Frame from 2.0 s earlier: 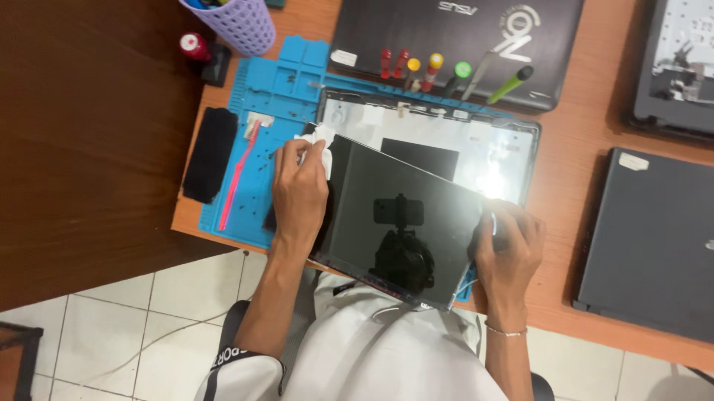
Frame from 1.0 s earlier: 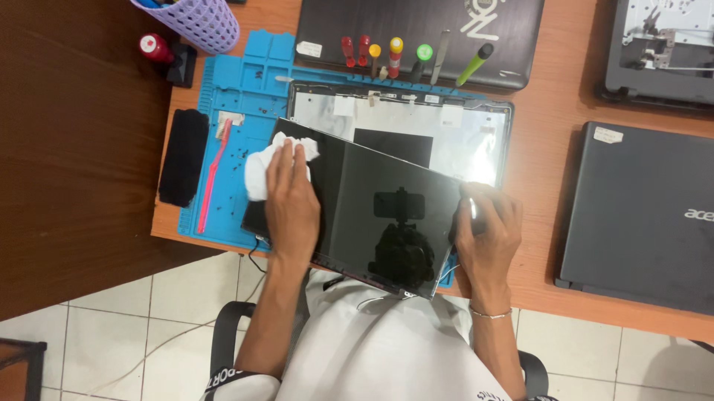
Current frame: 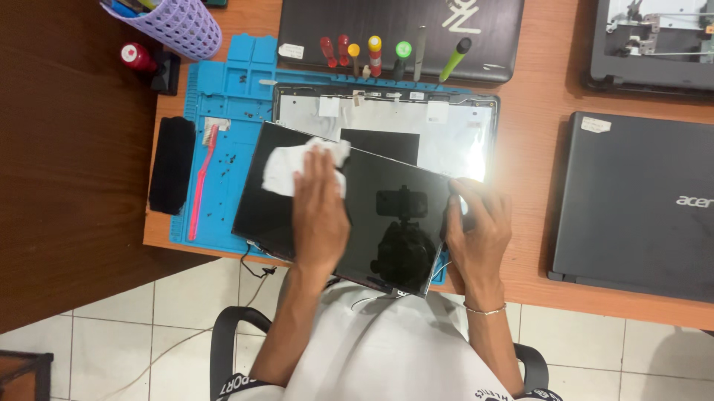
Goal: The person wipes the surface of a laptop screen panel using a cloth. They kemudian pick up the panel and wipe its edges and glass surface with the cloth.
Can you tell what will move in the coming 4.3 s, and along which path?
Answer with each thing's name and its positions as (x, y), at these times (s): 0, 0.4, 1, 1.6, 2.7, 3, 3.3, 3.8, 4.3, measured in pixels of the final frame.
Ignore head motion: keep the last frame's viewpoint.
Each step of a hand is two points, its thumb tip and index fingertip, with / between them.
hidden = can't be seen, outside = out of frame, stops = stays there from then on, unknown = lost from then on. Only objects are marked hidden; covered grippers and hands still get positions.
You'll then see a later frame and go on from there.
white cloth: (303, 166) (394, 189) (357, 179) (270, 177) (291, 164) (386, 187) (349, 187) (438, 196) (425, 189)
left hand: (335, 187)/(326, 150) (383, 210)/(402, 186) (383, 206)/(375, 168) (311, 190)/(279, 162) (342, 187)/(306, 151) (433, 227)/(408, 177) (391, 218)/(366, 175) (466, 242)/(456, 192) (464, 233)/(453, 184)
right hand: (455, 197)/(453, 181) (456, 198)/(455, 181) (456, 197)/(454, 182) (459, 198)/(455, 182) (458, 201)/(456, 186) (479, 213)/(472, 188) (490, 218)/(494, 200) (502, 218)/(505, 200) (506, 216)/(508, 198)

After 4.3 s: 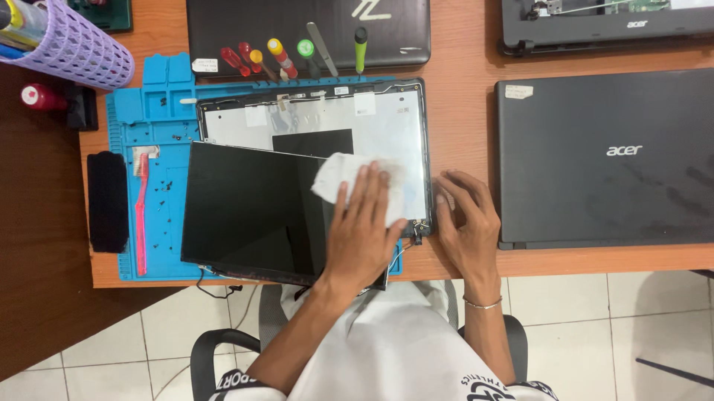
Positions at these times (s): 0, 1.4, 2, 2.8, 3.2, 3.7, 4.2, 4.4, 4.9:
white cloth: (357, 185) (383, 198) (379, 192) (330, 206) (302, 186) (365, 236) (343, 173) (323, 185) (356, 215)
left hand: (405, 220)/(383, 174) (418, 240)/(403, 194) (420, 228)/(402, 181) (368, 240)/(343, 199) (353, 217)/(319, 183) (398, 280)/(383, 232) (376, 208)/(366, 169) (345, 224)/(340, 189) (373, 237)/(370, 228)
right hand: (442, 196)/(439, 177) (443, 194)/(443, 177) (444, 197)/(443, 179) (443, 197)/(440, 181) (442, 197)/(440, 181) (443, 198)/(440, 183) (418, 213)/(418, 191) (400, 234)/(403, 208) (379, 308)/(395, 212)

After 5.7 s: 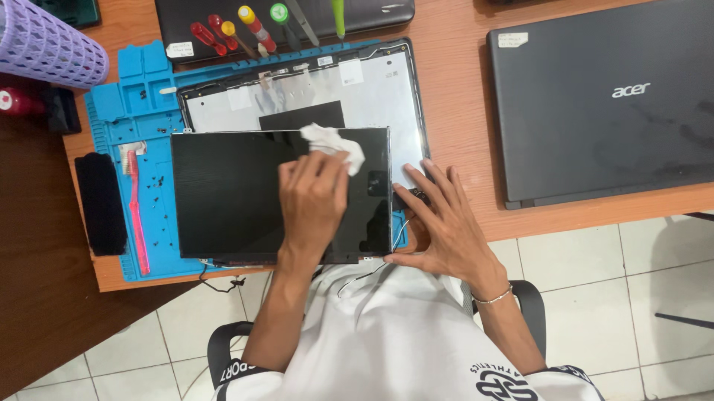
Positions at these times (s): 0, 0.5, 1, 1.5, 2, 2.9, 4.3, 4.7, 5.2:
white cloth: (334, 149) (364, 174) (350, 169) (354, 192) (321, 199) (335, 234) (371, 229) (371, 200) (368, 239)
left hand: (344, 167)/(344, 155) (366, 196)/(376, 177) (346, 199)/(364, 175) (343, 221)/(367, 199) (318, 227)/(337, 202) (320, 255)/(345, 244) (367, 249)/(379, 238) (362, 223)/(378, 208) (358, 260)/(374, 246)

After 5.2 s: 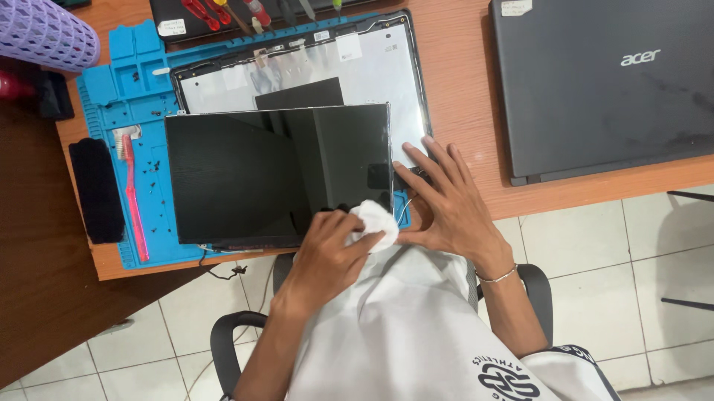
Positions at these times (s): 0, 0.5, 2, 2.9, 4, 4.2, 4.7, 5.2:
white cloth: (374, 225) (375, 223) (346, 179) (340, 156) (355, 155) (366, 126) (367, 214) (276, 238)
left hand: (364, 247)/(380, 231) (366, 246)/(380, 232) (350, 217)/(360, 183) (367, 193)/(355, 158) (376, 195)/(372, 159) (387, 165)/(384, 129) (385, 253)/(380, 219) (313, 264)/(294, 235)
right hand: (387, 249)/(393, 164) (387, 248)/(393, 165) (387, 254)/(393, 167) (387, 254)/(396, 171) (388, 254)/(395, 170) (387, 251)/(394, 170) (385, 248)/(390, 168) (381, 250)/(383, 175)

